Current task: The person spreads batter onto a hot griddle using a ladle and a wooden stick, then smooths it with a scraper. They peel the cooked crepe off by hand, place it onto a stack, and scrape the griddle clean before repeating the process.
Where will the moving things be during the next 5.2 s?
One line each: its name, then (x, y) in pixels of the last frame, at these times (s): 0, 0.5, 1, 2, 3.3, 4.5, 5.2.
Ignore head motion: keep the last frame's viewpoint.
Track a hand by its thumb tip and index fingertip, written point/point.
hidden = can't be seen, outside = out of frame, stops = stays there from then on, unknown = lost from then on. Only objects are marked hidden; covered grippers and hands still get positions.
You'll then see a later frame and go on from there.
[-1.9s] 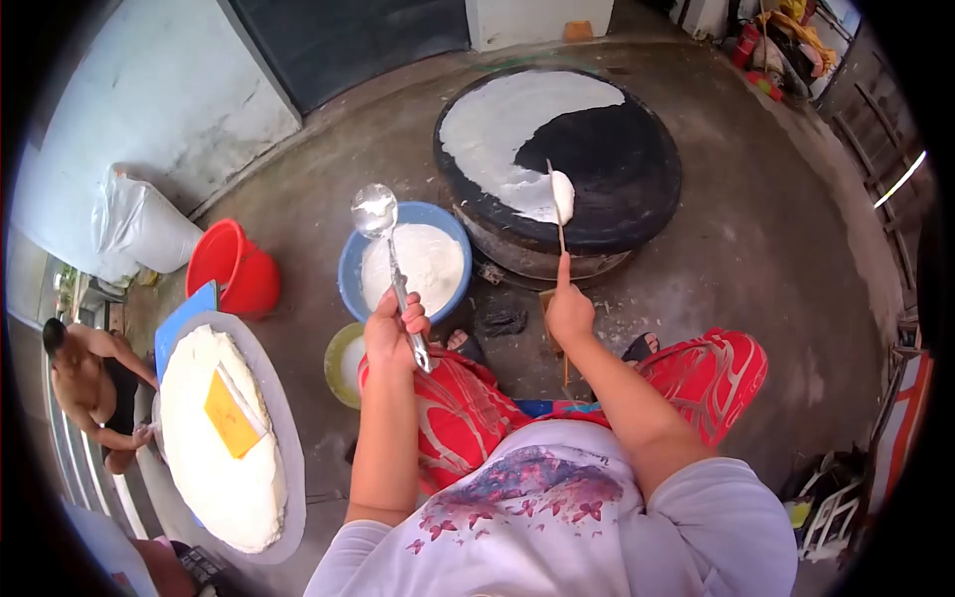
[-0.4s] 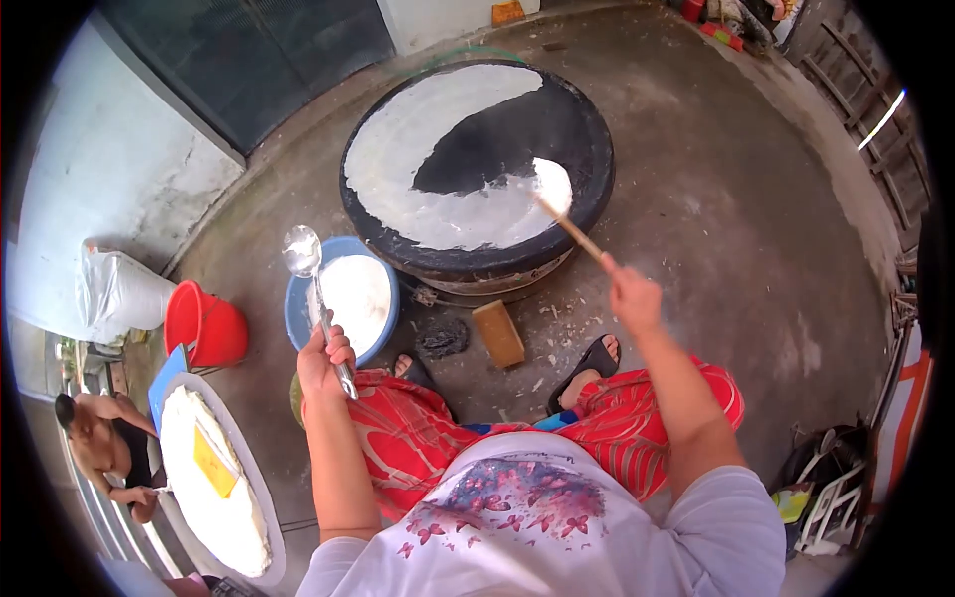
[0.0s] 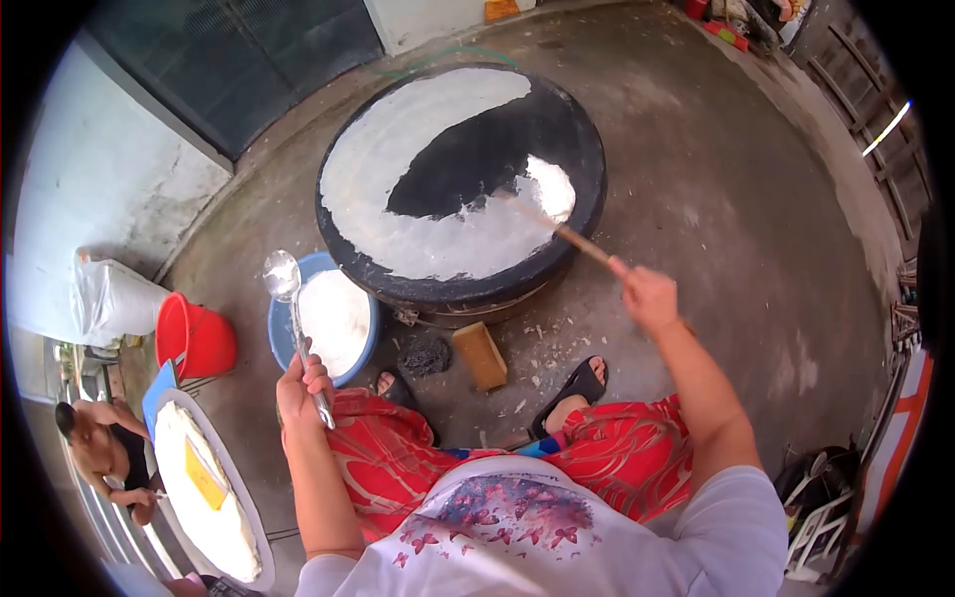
metal ladle: (298, 331) (307, 321) (316, 309) (309, 309) (293, 331) hidden (295, 339)
long wooden spreading stick: (588, 248) (602, 175) (581, 122) (563, 139) (491, 192) (465, 231) (536, 192)
left hand: (296, 354)/(305, 340) (303, 344)/(312, 331) (311, 332)/(319, 319) (306, 333)/(318, 320) (292, 356)/(302, 342) unknown
right hand: (627, 287)/(611, 259) (635, 205)/(617, 182) (607, 143)/(589, 124) (587, 156)/(579, 154) (518, 200)/(511, 188) (492, 264)/(487, 233) (560, 237)/(553, 208)

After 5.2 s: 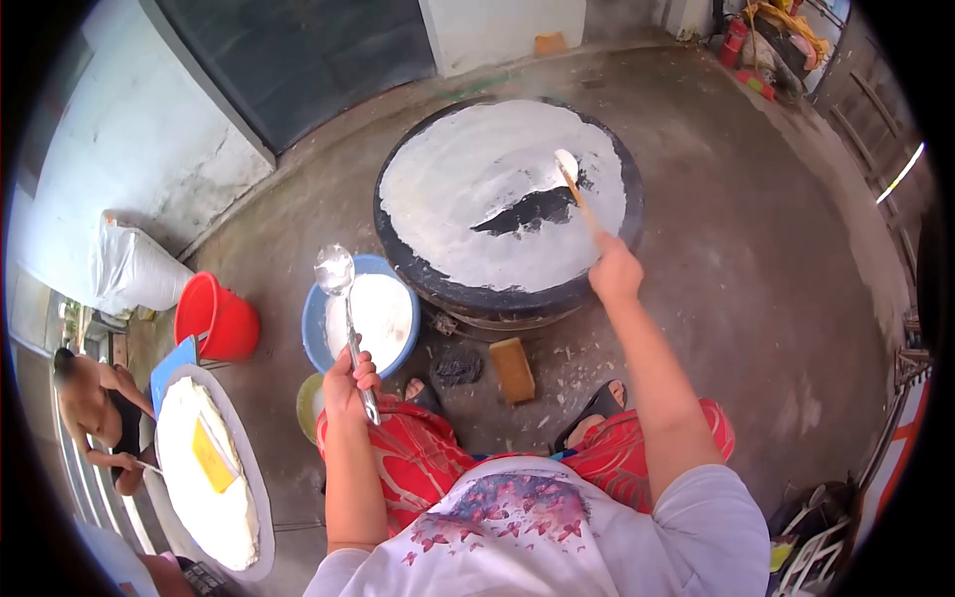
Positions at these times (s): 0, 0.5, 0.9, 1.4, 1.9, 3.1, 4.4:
metal ladle: (351, 327) (347, 325) (349, 322) (353, 327) (359, 324) (449, 288) (357, 364)
long wooden spreading stick: (589, 219) (603, 235) (624, 228) (629, 246) (601, 279) (506, 309) (565, 328)
left hand: (346, 348)/(357, 335) (344, 346)/(354, 335) (346, 346)/(357, 334) (349, 348)/(360, 338) (351, 348)/(363, 336) (455, 318)/(455, 297) (350, 380)/(364, 377)
right hand: (606, 261)/(602, 235) (612, 261)/(612, 246) (652, 248)/(640, 242) (633, 273)/(626, 262) (610, 296)/(604, 284) (517, 329)/(514, 313) (573, 364)/(578, 332)

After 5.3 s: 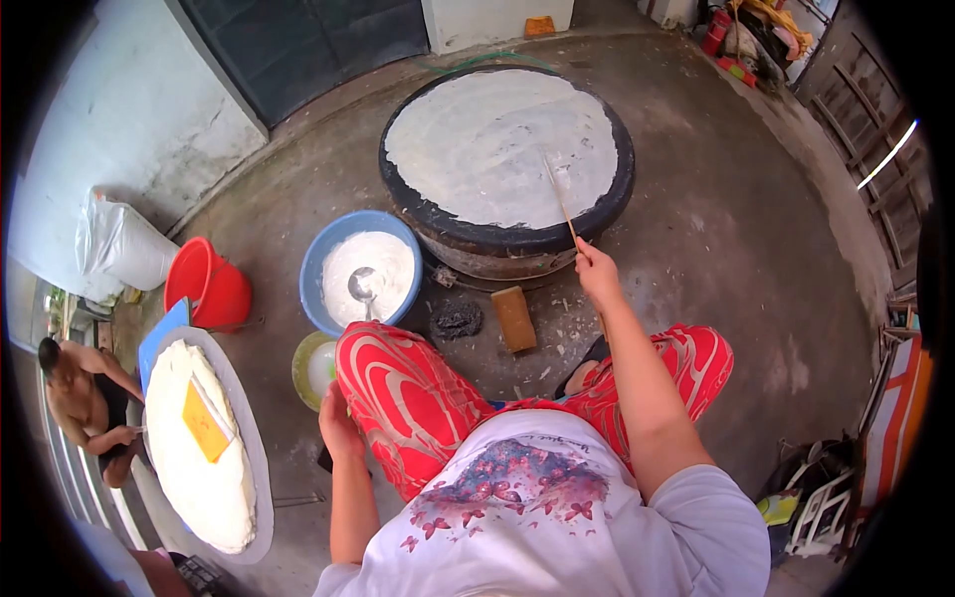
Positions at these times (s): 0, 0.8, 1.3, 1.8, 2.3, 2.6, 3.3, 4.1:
long wooden spreading stick: (573, 234) (612, 219) (600, 194) (607, 207) (563, 197) (553, 186) (545, 223) (611, 195)
left hand: (329, 393)/(340, 378) (374, 395)/(331, 369) stops
right hand: (585, 250)/(584, 234) (614, 241)/(617, 223) (600, 205)/(601, 191) (614, 228)/(611, 214) (570, 220)/(567, 204) (553, 196)/(555, 187) (572, 242)/(564, 233) (621, 212)/(618, 201)

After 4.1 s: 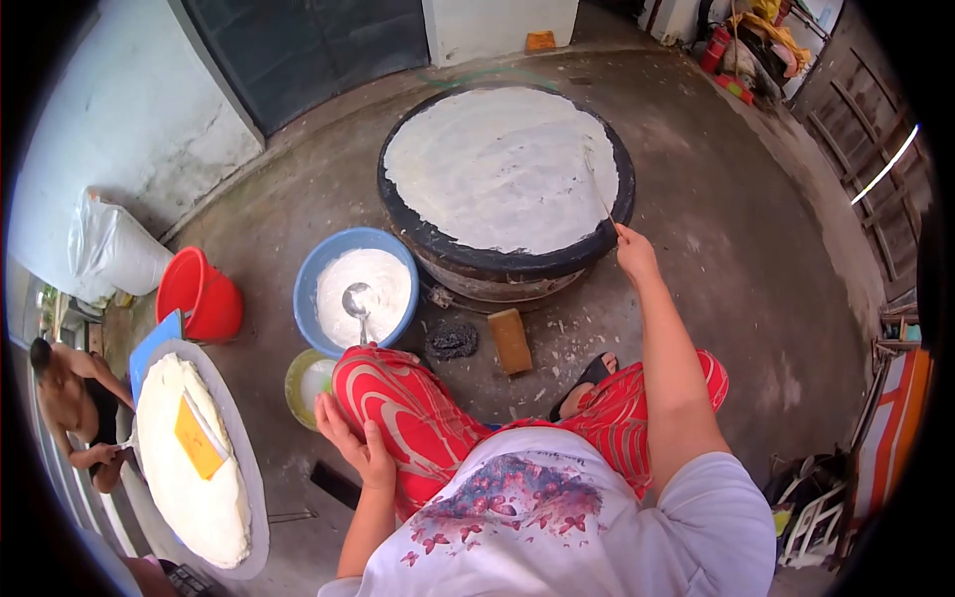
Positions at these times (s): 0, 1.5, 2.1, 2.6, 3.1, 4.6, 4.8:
long wooden spreading stick: (612, 221) (591, 189) (370, 341) (358, 359) (358, 358) (383, 293) (383, 293)
yellow scraper: (201, 437) (201, 437) (201, 437) (201, 437) (201, 437) (192, 434) (170, 417)
green plastic brush: (325, 385) (325, 385) (331, 399) (323, 407) (320, 405) (337, 410) (337, 410)
left hand: (369, 422)/(327, 397) (330, 419)/(304, 399) (354, 424)/(342, 422) (336, 425)/(343, 427) (338, 427)/(345, 430) (196, 454)/(168, 464) (148, 431)/(119, 426)
right hand: (621, 238)/(619, 226) (598, 265)/(608, 223) (366, 336)/(359, 329) (358, 354)/(352, 347) (369, 346)/(361, 347) (495, 375)/(493, 366) (470, 351)/(466, 340)

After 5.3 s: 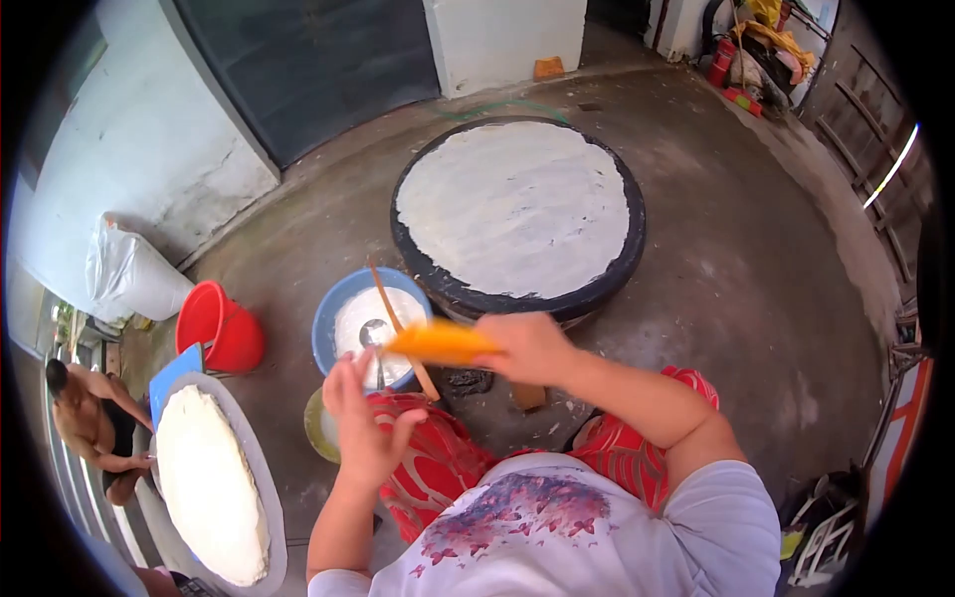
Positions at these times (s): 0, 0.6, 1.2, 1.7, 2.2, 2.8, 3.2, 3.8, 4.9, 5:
yellow scraper: (440, 343) (641, 186) (582, 120) (431, 133) (488, 332) (658, 233) (549, 335) (527, 306) (554, 228) (555, 241)
large thin white crepe: (512, 207) (512, 207) (512, 207) (512, 207) (512, 207) (512, 207) (512, 207) (512, 204) (543, 166) (541, 161)
left hand: (406, 407)/(357, 363) (384, 391)/(351, 370) (386, 342)/(356, 331) (376, 347)/(347, 339) (361, 392)/(334, 374) (375, 409)/(348, 385) (391, 389)/(366, 359) (462, 284)/(474, 252) (506, 151)/(509, 145) (503, 156)/(508, 148)
right hand: (485, 360)/(479, 331) (647, 183)/(661, 166) (593, 117)/(595, 100) (442, 119)/(426, 108) (469, 344)/(471, 341) (664, 231)/(675, 225) (558, 343)/(573, 327) (549, 321)/(538, 307) (575, 243)/(570, 231) (584, 255)/(577, 242)

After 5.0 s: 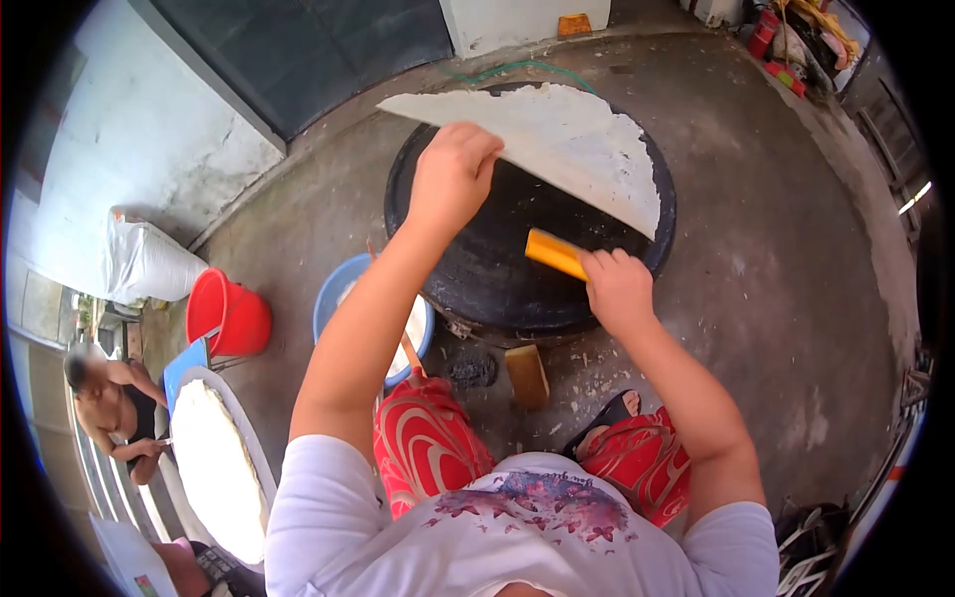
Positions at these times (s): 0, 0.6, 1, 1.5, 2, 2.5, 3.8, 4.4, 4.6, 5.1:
yellow scraper: (561, 254) (562, 388) (563, 394) (563, 399) (558, 413) (553, 415) (587, 381) (578, 381) (575, 381) (568, 381)
large thin white crepe: (552, 146) (521, 215) (529, 198) (461, 106) (523, 199) (524, 215) (511, 220) stops
left hand: (491, 156)/(496, 147) (427, 278)/(400, 269) (407, 222)/(407, 234) outside (625, 290)/(627, 247) (545, 290)/(527, 275) (674, 580)/outside unknown
right hand: (594, 275)/(586, 260) (593, 406)/(585, 388) (598, 413)/(590, 391) (598, 416)/(590, 396) (593, 426)/(583, 409) (588, 427)/(576, 411) (608, 391)/(610, 366) unknown

